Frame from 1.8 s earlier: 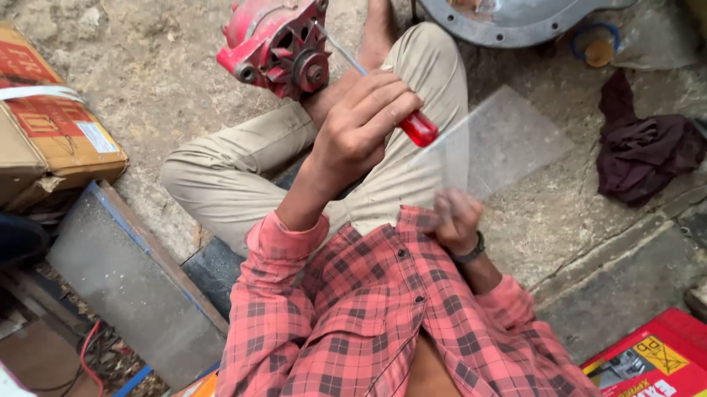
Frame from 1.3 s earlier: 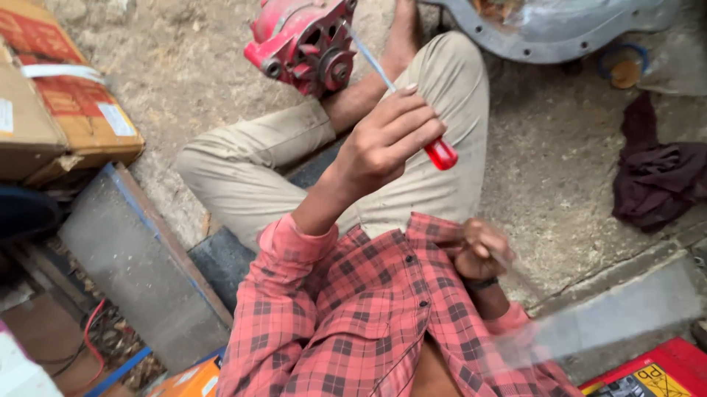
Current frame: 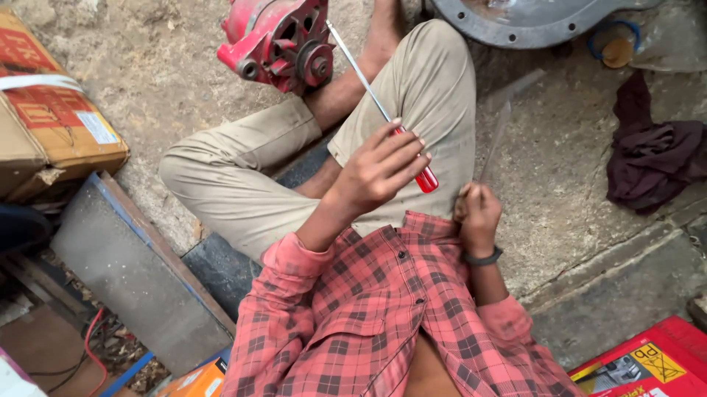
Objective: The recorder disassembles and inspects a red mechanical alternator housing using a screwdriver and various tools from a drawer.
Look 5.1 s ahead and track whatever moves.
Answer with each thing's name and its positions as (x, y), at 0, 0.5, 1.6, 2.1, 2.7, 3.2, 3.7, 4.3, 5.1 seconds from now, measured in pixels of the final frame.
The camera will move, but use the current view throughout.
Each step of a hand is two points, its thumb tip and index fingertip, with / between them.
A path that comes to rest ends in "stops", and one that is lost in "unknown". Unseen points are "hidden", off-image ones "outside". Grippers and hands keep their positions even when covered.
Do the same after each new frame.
red-handled screwdriver: (389, 119) (392, 156) (365, 97) (351, 79) (406, 79) (403, 84) (415, 71) (439, 120) (451, 112)
red alternator: (278, 44) (278, 44) (272, 42) (269, 53) (272, 62) (276, 68) (279, 65) (287, 100) (290, 110)
metal T-handle wrench: (499, 132) (505, 155) stops
left hand: (414, 168)/(424, 155) (418, 202)/(429, 188) outside outside (315, 10)/(323, 10) (318, 23)/(319, 18) outside outside outside
right hand: (477, 189)/(464, 197) (466, 186)/(468, 175) (370, 107)/(352, 76) (363, 105)/(346, 60) (394, 68)/(359, 57) (417, 81)/(386, 75) (431, 78)/(419, 99) (458, 138)/(452, 127) (479, 127)/(471, 111)

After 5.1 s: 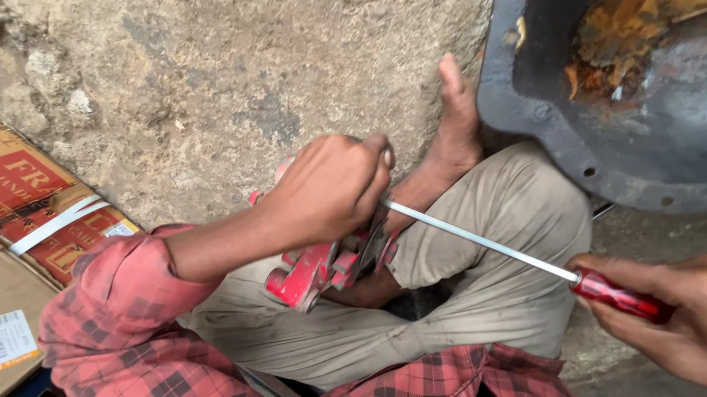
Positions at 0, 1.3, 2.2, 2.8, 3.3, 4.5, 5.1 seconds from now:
red-handled screwdriver: (541, 265) (567, 373) outside outside outside (681, 257) outside
red alternator: (326, 259) hidden (307, 194) stops
right hand: (591, 305)/(573, 271) (573, 313)/(596, 295) (482, 326)/(489, 311) (410, 343)/(419, 347) outside/(474, 387) (640, 194)/(671, 192) (586, 293)/(615, 290)

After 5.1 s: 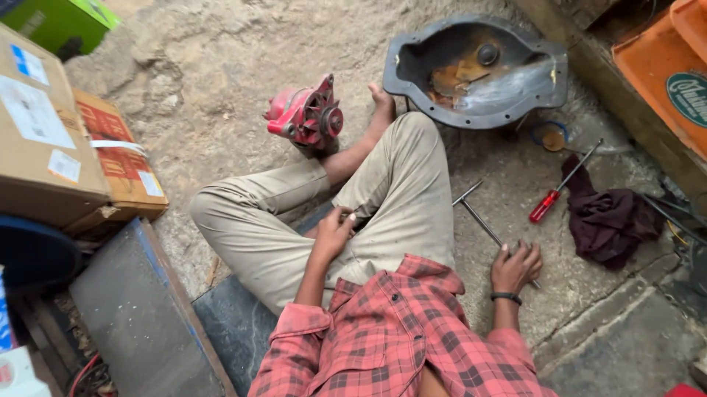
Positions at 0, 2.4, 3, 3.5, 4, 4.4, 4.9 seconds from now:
left hand: (353, 215)/(352, 211) (353, 230)/(352, 229) (343, 236)/(344, 234) (360, 126)/(364, 113) outside outside outside

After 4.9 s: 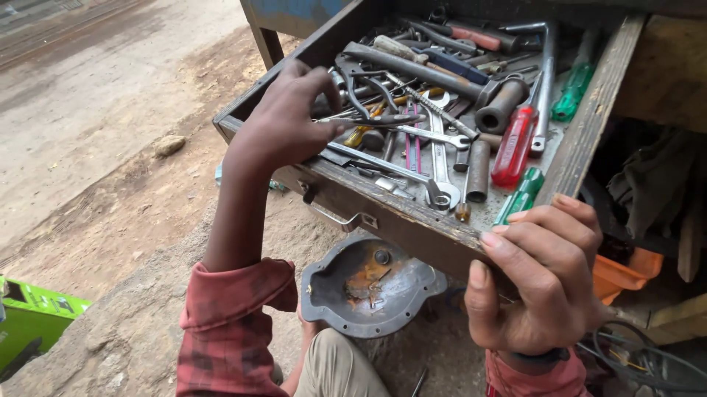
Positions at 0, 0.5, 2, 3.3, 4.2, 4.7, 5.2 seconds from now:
long yellow-sleeved screwdriver: hidden hidden hidden hidden (425, 81) (391, 72) (380, 50)
left hand: (345, 129)/(335, 101) (363, 150)/(367, 106) (347, 150)/(349, 117) (337, 125)/(327, 133) (329, 95)/(317, 106) (299, 59)/(294, 56) (286, 12)/(272, 19)
right hand: (480, 260)/(492, 238) (478, 259)/(499, 239) (491, 256)/(496, 228) (468, 271)/(475, 257) (486, 264)/(512, 247) stops

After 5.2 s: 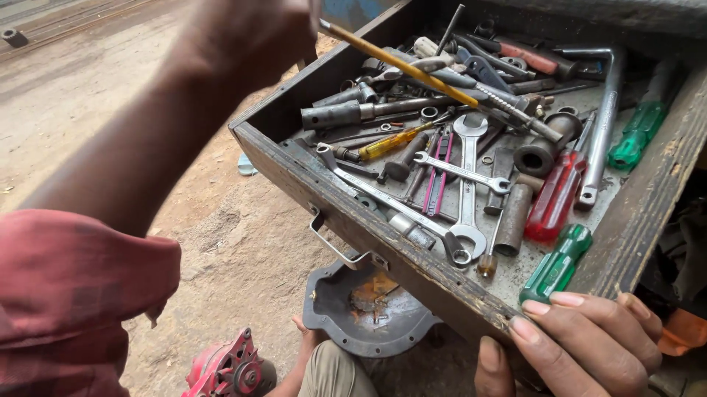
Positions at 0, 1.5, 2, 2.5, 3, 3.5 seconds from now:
wooden tool drawer: (470, 176) (470, 176) (426, 183) (419, 192) (407, 203) (407, 203)
long yellow-sleeved screwdriver: (398, 64) (138, 128) (302, 168) (300, 222) (280, 141) (384, 129)
pliers with red grip: (521, 57) (521, 57) (521, 57) (495, 60) (506, 40) hidden
left hand: (294, 12)/(277, 19) (203, 198)/(206, 164) (316, 263)/(316, 192) (368, 297)/(330, 225) (294, 233)/(302, 202) (317, 102)/(327, 106)
right hand: (490, 341)/(519, 335) (578, 41)/(586, 31) (551, 48)/(557, 38) (528, 78)/(540, 61) (522, 40)/(573, 41) unknown

